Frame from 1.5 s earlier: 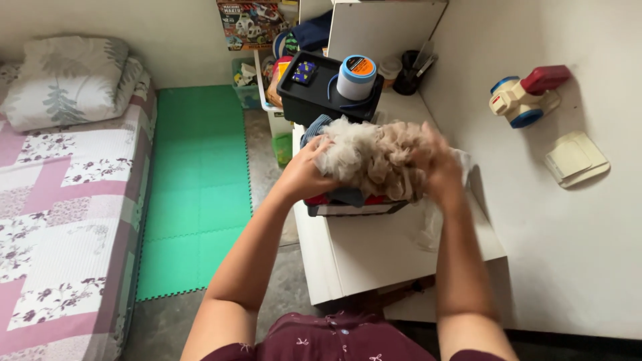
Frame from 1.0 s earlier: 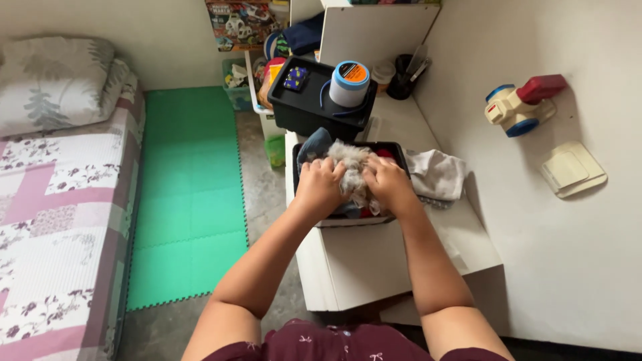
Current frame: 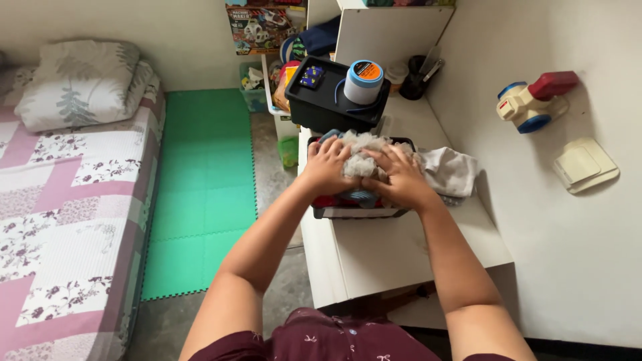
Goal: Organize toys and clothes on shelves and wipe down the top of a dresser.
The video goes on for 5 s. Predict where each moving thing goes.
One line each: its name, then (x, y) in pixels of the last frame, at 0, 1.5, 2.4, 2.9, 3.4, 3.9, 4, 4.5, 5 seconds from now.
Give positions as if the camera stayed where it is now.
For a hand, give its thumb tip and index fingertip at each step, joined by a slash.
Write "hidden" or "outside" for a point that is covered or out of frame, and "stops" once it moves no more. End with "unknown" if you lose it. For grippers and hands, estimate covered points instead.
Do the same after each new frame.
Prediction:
black bin of clothes: (359, 189) (255, 163) (250, 71) (279, 68) (278, 46) (286, 47) (287, 47) (289, 49) (305, 40)
fluffy white and beige ruffled fabric: (366, 158) (259, 141) (254, 58) (285, 57) (284, 36) (291, 39) (294, 37) (294, 41) (314, 29)
folded navy garment: (319, 36) (319, 36) (319, 36) (319, 36) (319, 36) (349, 8) outside (342, 11) (338, 21)
left hand: (358, 180)/(349, 143) (190, 124)/(213, 118) (210, 42)/(226, 45) (246, 56)/(250, 56) (249, 34)/(254, 37) (258, 41)/(261, 43) (261, 40)/(264, 43) (261, 42)/(263, 45) (280, 33)/(285, 38)
right hand: (363, 184)/(364, 152) (326, 150)/(315, 149) (300, 57)/(295, 59) (327, 54)/(327, 62) (355, 56)/(369, 74) (362, 11)/(362, 14) (350, 5)/(352, 5) (350, 17)/(366, 16) (347, 26)/(365, 23)

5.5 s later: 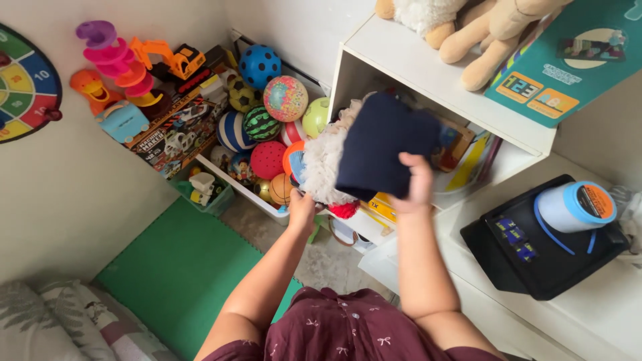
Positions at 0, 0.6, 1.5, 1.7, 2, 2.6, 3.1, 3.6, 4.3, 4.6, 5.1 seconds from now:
black bin of clothes: (336, 180) (339, 172) (338, 169) (342, 170) (338, 162) (333, 181) (375, 280) outside outside (633, 323) (633, 323)
fluffy white and beige ruffled fabric: (324, 165) (323, 193) (323, 186) (324, 192) (323, 189) (307, 207) (335, 296) outside outside outside outside
folded navy garment: (386, 145) (353, 139) (355, 135) (357, 142) (349, 136) (341, 156) (390, 270) outside outside outside outside
left hand: (314, 185)/(310, 187) (315, 185)/(310, 185) (317, 191)/(313, 181) (320, 190)/(320, 180) (315, 189)/(314, 179) (300, 203)/(299, 192) (324, 278)/(328, 257) outside/(478, 353) (623, 285)/(602, 271) (605, 302)/(586, 281) (396, 202)/(398, 205)
right hand: (405, 158)/(396, 139) (358, 152)/(350, 138) (324, 159)/(330, 128) (333, 157)/(337, 130) (439, 153)/(438, 148) (399, 160)/(392, 160) (449, 311)/(448, 293) outside outside outside (450, 277)/(448, 272)

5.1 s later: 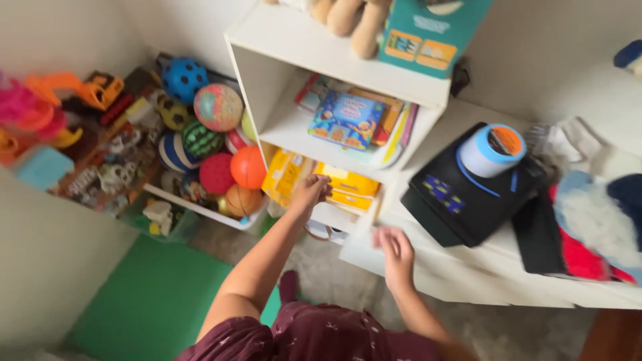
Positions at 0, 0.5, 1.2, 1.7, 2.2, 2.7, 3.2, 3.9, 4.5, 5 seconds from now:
blue children's book: (346, 119) (339, 132) (275, 162) (276, 162) (257, 175) (259, 189) (249, 148) (252, 144) (248, 147) (250, 149)
orange cat book: (389, 118) (389, 118) (353, 118) (350, 111) (284, 148) (272, 152) (276, 145) (279, 140) (276, 142) (278, 146)
pale green and white booklet: (359, 155) (359, 155) (359, 155) (359, 155) (359, 155) (328, 119) (334, 120) (334, 120) (332, 118) (344, 130)
bunch of thin yellow and pink books: (399, 135) (399, 135) (399, 135) (399, 135) (399, 135) (399, 135) (353, 129) (351, 126) (369, 128) (369, 128)
left hand: (325, 179)/(329, 181) (288, 149)/(299, 159) (258, 168)/(264, 162) (258, 166)/(266, 163) (240, 158)/(266, 160) (256, 168)/(267, 168) (262, 163)/(271, 160) stops
right hand: (382, 235)/(381, 231) (355, 155)/(353, 156) (370, 127)/(364, 133) (371, 111)/(367, 110) (311, 170)/(312, 169) (324, 140)/(325, 116) (341, 73)/(352, 55) (328, 91)/(352, 67) (328, 126)/(363, 106) (366, 111)/(377, 103)

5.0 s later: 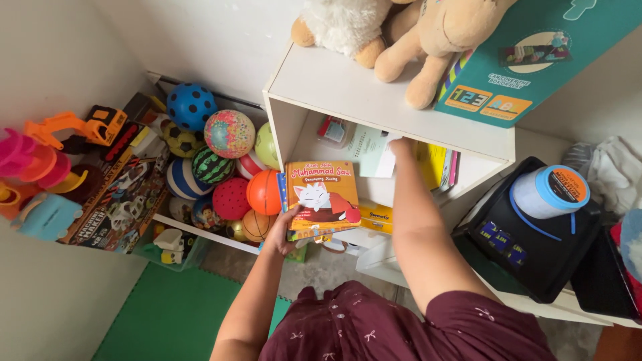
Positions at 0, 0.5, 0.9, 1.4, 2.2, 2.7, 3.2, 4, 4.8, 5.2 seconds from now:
blue children's book: (284, 193) (276, 196) (288, 203) (302, 198) (295, 187) (318, 177) (411, 209) (427, 186) (421, 176) (445, 184)
orange cat book: (323, 196) (285, 196) (362, 191) (374, 182) (324, 191) (358, 182) (409, 181) (407, 175) (406, 169) (431, 178)
pale green and white booklet: (371, 150) (318, 196) (329, 204) (342, 198) (377, 180) (417, 174) (447, 183) (446, 180) (446, 180) (458, 183)
bunch of thin yellow and pink books: (438, 166) (438, 166) (438, 166) (438, 166) (438, 166) (449, 174) (454, 181) (454, 181) (454, 181) (461, 183)
left hand: (296, 206)/(303, 201) (294, 210)/(287, 202) (308, 222)/(302, 208) (321, 216)/(313, 205) (308, 205)/(306, 193) (323, 189)/(335, 185) (386, 178)/(400, 181) (397, 149)/(401, 153) (402, 145)/(408, 146) (426, 155)/(432, 155)
right hand: (393, 128)/(404, 119) (335, 180)/(345, 162) (348, 227)/(369, 206) (363, 232)/(386, 219) (402, 204)/(409, 202) (423, 195)/(437, 194) (430, 205)/(429, 197) (403, 181)/(431, 188) (399, 178)/(428, 180) (424, 192)/(447, 192)

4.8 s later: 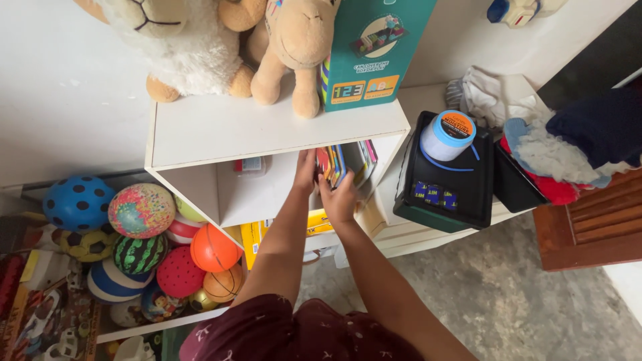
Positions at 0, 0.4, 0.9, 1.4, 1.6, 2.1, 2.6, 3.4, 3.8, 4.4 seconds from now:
blue children's book: (340, 163) (363, 161) (356, 153) (352, 157) (356, 156) hidden hidden hidden hidden hidden
orange cat book: (325, 163) (349, 161) (346, 153) (342, 156) (346, 155) (356, 151) (333, 156) (349, 152) (357, 149) (358, 160)
pale green and white booklet: (356, 160) (370, 158) (362, 155) (357, 165) (360, 166) (368, 155) stops
clear oil pastel case with red label: (250, 165) (250, 165) (250, 165) (250, 165) (250, 165) (250, 165) (254, 161) (351, 153) (467, 196) (469, 204)
left hand: (311, 143)/(318, 140) (336, 142)/(343, 138) (357, 163)/(349, 144) (351, 165)/(340, 143) (354, 165)/(343, 145) (335, 155)/(343, 146) (275, 162)/(238, 149) (334, 142)/(333, 134) (350, 141)/(355, 133) (351, 156)/(353, 144)
right hand: (320, 176)/(346, 166) (348, 178)/(366, 169) (330, 176)/(354, 165) (335, 188)/(358, 168) (333, 186)/(356, 171) (326, 156)/(329, 140) (331, 141)/(335, 128) (342, 161)/(355, 144) (495, 213)/(505, 200) (500, 201)/(508, 193)

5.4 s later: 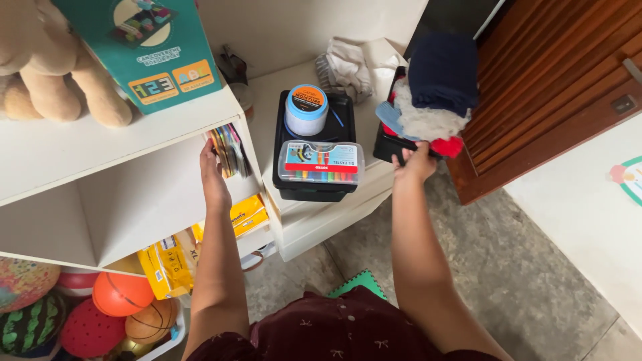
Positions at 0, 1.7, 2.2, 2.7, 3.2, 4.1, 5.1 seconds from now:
black bin of clothes: (421, 122) hidden (224, 239) (220, 221) (184, 175) (163, 157) (167, 154)
fluffy white and beige ruffled fabric: (426, 117) hidden (233, 270) (224, 238) (179, 178) (156, 145) (152, 146)
folded navy garment: (442, 73) hidden (216, 209) (205, 191) (167, 146) (149, 127) (136, 132)
crumpled white wipe: hidden (305, 79) (305, 79) (305, 79) (305, 79) (305, 79) (368, 74)
left hand: (208, 153)/(211, 139) (194, 135)/(207, 133) (144, 123)/(141, 110) (108, 145)/(107, 135) (152, 210)/(132, 189) (153, 186)/(110, 160) (266, 190)/(243, 171)

